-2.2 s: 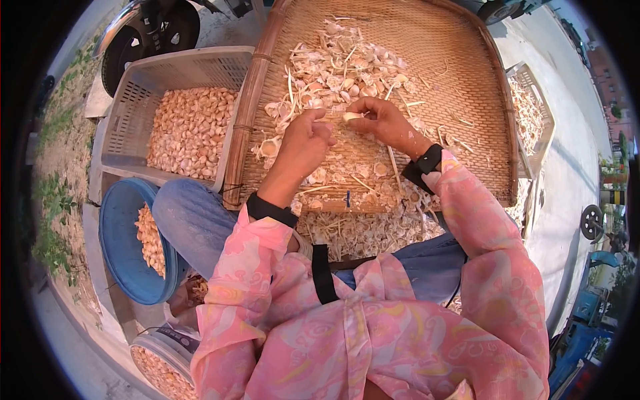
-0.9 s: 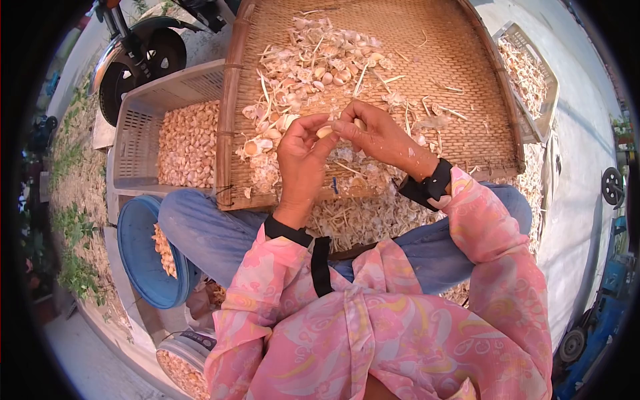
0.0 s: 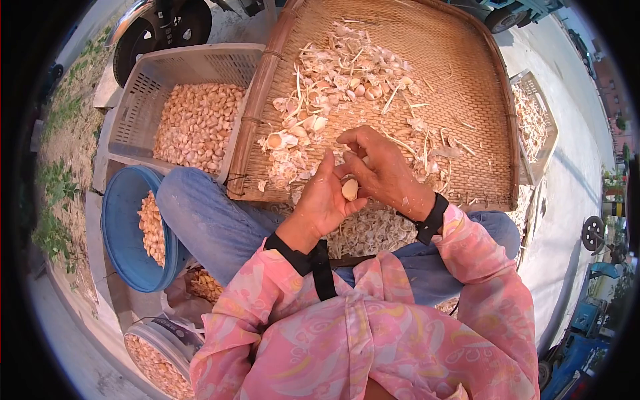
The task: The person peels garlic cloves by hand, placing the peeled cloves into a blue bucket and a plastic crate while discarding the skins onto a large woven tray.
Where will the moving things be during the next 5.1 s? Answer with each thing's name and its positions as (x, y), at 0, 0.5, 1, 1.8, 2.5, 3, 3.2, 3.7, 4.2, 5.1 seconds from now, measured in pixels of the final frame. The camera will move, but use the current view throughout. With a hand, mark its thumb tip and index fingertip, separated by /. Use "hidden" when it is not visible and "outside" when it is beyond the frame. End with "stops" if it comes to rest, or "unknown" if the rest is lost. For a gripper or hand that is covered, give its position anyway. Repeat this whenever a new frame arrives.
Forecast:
pale garlic clove: (350, 189) (294, 162) hidden hidden hidden hidden hidden hidden hidden hidden
yellowish garlic clove: (367, 133) (354, 129) (354, 129) (354, 129) (354, 129) hidden hidden hidden hidden hidden
small garlic clove: hidden hidden (367, 98) (386, 150) (367, 155) hidden hidden hidden hidden hidden
pale garlic clove: hidden hidden hidden hidden hidden hidden hidden hidden (322, 124) (359, 139)
left hand: (330, 151)/(363, 164) (289, 133)/(304, 142) (153, 175)/(155, 168) (384, 156)/(383, 147) (368, 152)/(372, 147) (356, 125)/(357, 117) (356, 141)/(353, 133) (165, 138)/(168, 144) (313, 128)/(307, 110) (376, 121)/(381, 130)
right hand: (350, 154)/(346, 139) (360, 104)/(357, 96) (365, 103)/(367, 95) (390, 157)/(393, 152) (378, 154)/(381, 148) (383, 151)/(389, 153) (394, 142)/(396, 142) (380, 99)/(376, 89) (374, 135)/(375, 129) (385, 130)/(379, 126)

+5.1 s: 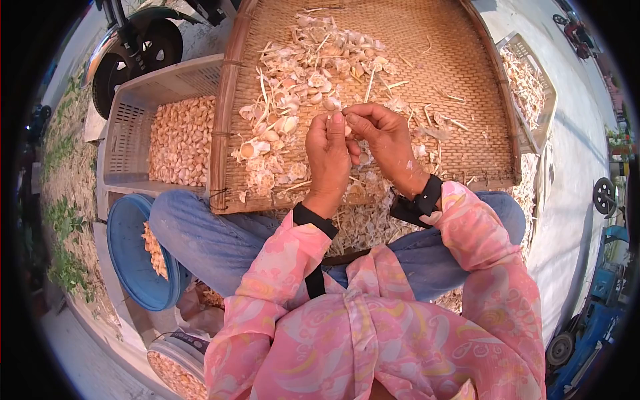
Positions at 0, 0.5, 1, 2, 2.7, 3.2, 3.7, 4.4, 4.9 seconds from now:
pale garlic clove: (321, 136) (343, 140) (285, 236) hidden hidden hidden hidden hidden hidden
small garlic clove: (346, 130) (325, 128) (319, 197) hidden hidden hidden hidden hidden hidden
tan garlic clove: hidden hidden hidden hidden (367, 110) (362, 108) (230, 79) hidden hidden
pinkish garlic clove: (331, 103) (331, 103) (331, 103) (331, 103) (331, 103) (331, 103) (345, 114) (363, 129) (350, 112)
left hand: (338, 114)/(348, 121) (336, 124)/(341, 109) (294, 201)/(373, 177) outside (156, 134)/(150, 129) (313, 106)/(316, 95) (255, 132)/(270, 114) outside (156, 136)/(153, 126)
right hand: (351, 120)/(345, 117) (366, 111)/(360, 107) (343, 93)/(341, 89) (321, 91)/(318, 84) (371, 105)/(367, 104) (369, 103)/(363, 104) (247, 67)/(244, 69) (360, 136)/(361, 122) (353, 114)/(341, 103)

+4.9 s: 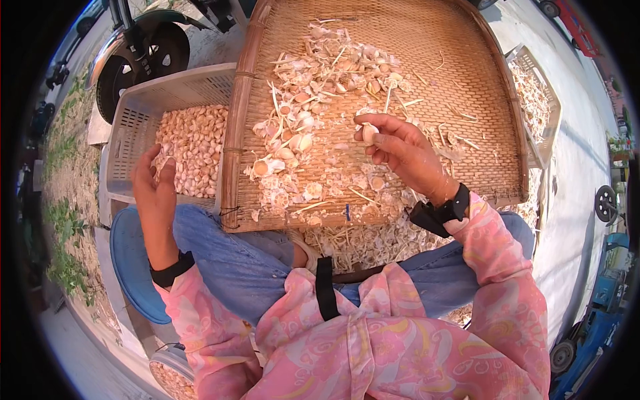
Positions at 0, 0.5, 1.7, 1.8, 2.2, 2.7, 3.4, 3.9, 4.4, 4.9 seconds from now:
pinkish garlic clove: (369, 133) hidden (341, 135) (252, 134) hidden hidden hidden hidden hidden hidden
plump garlic clove: hidden hidden (274, 172) (190, 135) hidden hidden hidden hidden hidden hidden
small garlic clove: hidden hidden hidden hidden hidden hidden (370, 151) (366, 150) (384, 190) hidden
left hand: (166, 151)/(162, 140) (371, 127)/(363, 116) (260, 170)/(275, 157) (178, 147)/(178, 133) (284, 122)/(283, 108) (349, 116)/(348, 105) (367, 159)/(367, 143) (378, 168)/(371, 140) (384, 199)/(384, 161) outside
right hand: (376, 138)/(363, 125) outside (331, 136)/(329, 133) (259, 134)/(253, 125) (336, 132)/(323, 103) (378, 135)/(375, 124) (382, 165)/(383, 161) (373, 151)/(377, 155) (376, 134)/(379, 140) (308, 104)/(310, 99)

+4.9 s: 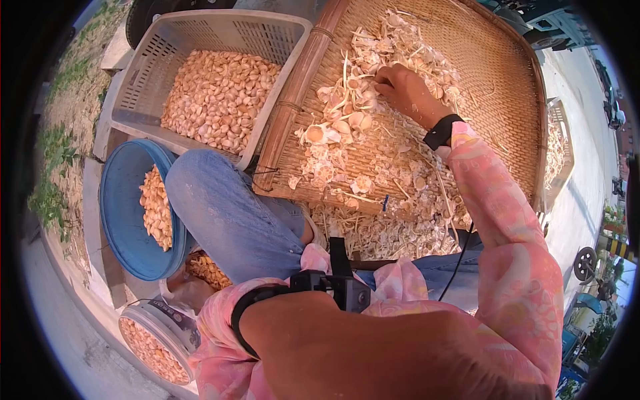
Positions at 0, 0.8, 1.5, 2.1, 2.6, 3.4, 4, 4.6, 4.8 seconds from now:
pale garlic clove: hidden (529, 315) hidden hidden hidden hidden (463, 138) (493, 152) (507, 159)
left hand: outside (240, 80)/(240, 64) (394, 101)/(397, 95) (404, 100)/(406, 95) (400, 125)/(415, 130) (438, 119)/(423, 116) (414, 100)/(414, 88) (395, 105)/(395, 100) (433, 107)/(435, 100)
right hand: (378, 87)/(380, 83) (513, 290)/(535, 268) (582, 356)/(582, 357) (604, 230)/(607, 224) (423, 158)/(421, 148) (427, 133)/(433, 124) (471, 141)/(463, 132) (564, 357)/(560, 358) unknown

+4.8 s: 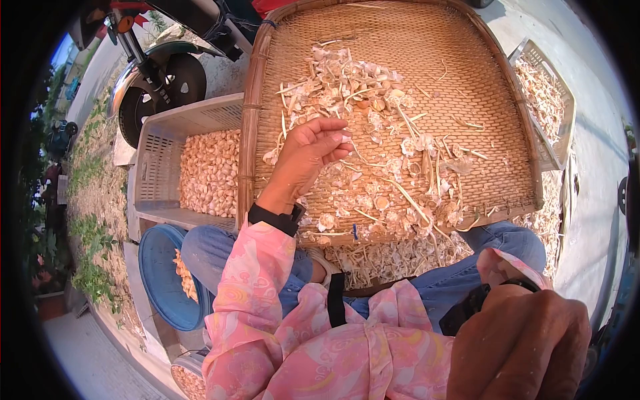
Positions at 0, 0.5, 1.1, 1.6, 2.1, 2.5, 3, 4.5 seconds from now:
pale garlic clove: (383, 158) (379, 177) hidden hidden hidden hidden hidden hidden
small garlic clove: (346, 139) (335, 159) (284, 172) hidden hidden hidden hidden hidden
pinkish garlic clove: hidden hidden hidden hidden hidden (364, 162) (332, 218) (352, 172)
left hand: (339, 134)/(345, 124) (325, 149)/(344, 144) (273, 170)/(283, 165) (231, 171)/(238, 161) (278, 156)/(277, 138) (361, 169)/(360, 158) (314, 217)/(341, 203) (347, 181)/(349, 162)

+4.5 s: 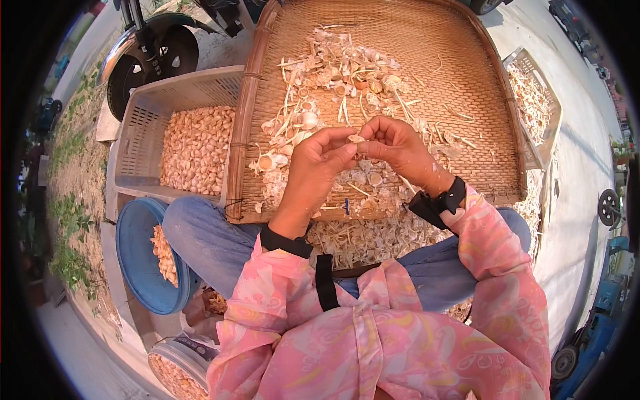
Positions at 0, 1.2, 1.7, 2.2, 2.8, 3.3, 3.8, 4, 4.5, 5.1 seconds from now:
pinkish garlic clove: (356, 139) (362, 156) (329, 130) hidden hidden hidden hidden hidden hidden hidden
papery garlic clove: hidden hidden hidden (314, 113) (372, 143) (347, 152) hidden hidden hidden hidden
papery garlic clove: hidden hidden hidden hidden hidden hidden (360, 176) (356, 164) (334, 154) hidden
left hand: (351, 147)/(352, 131) (353, 149)/(364, 143) (314, 135)/(316, 126) (263, 127)/(263, 115) (364, 145)/(362, 137) (340, 153)/(348, 146) outside outside (332, 166)/(334, 146) outside
right hand: (359, 147)/(361, 141) (364, 143)/(367, 142) (359, 130)/(357, 136) (321, 115)/(312, 106) (375, 153)/(376, 145) (375, 145)/(381, 142) (358, 184)/(359, 172) (352, 175)/(351, 166) (341, 152)/(338, 144) (315, 161)/(306, 149)

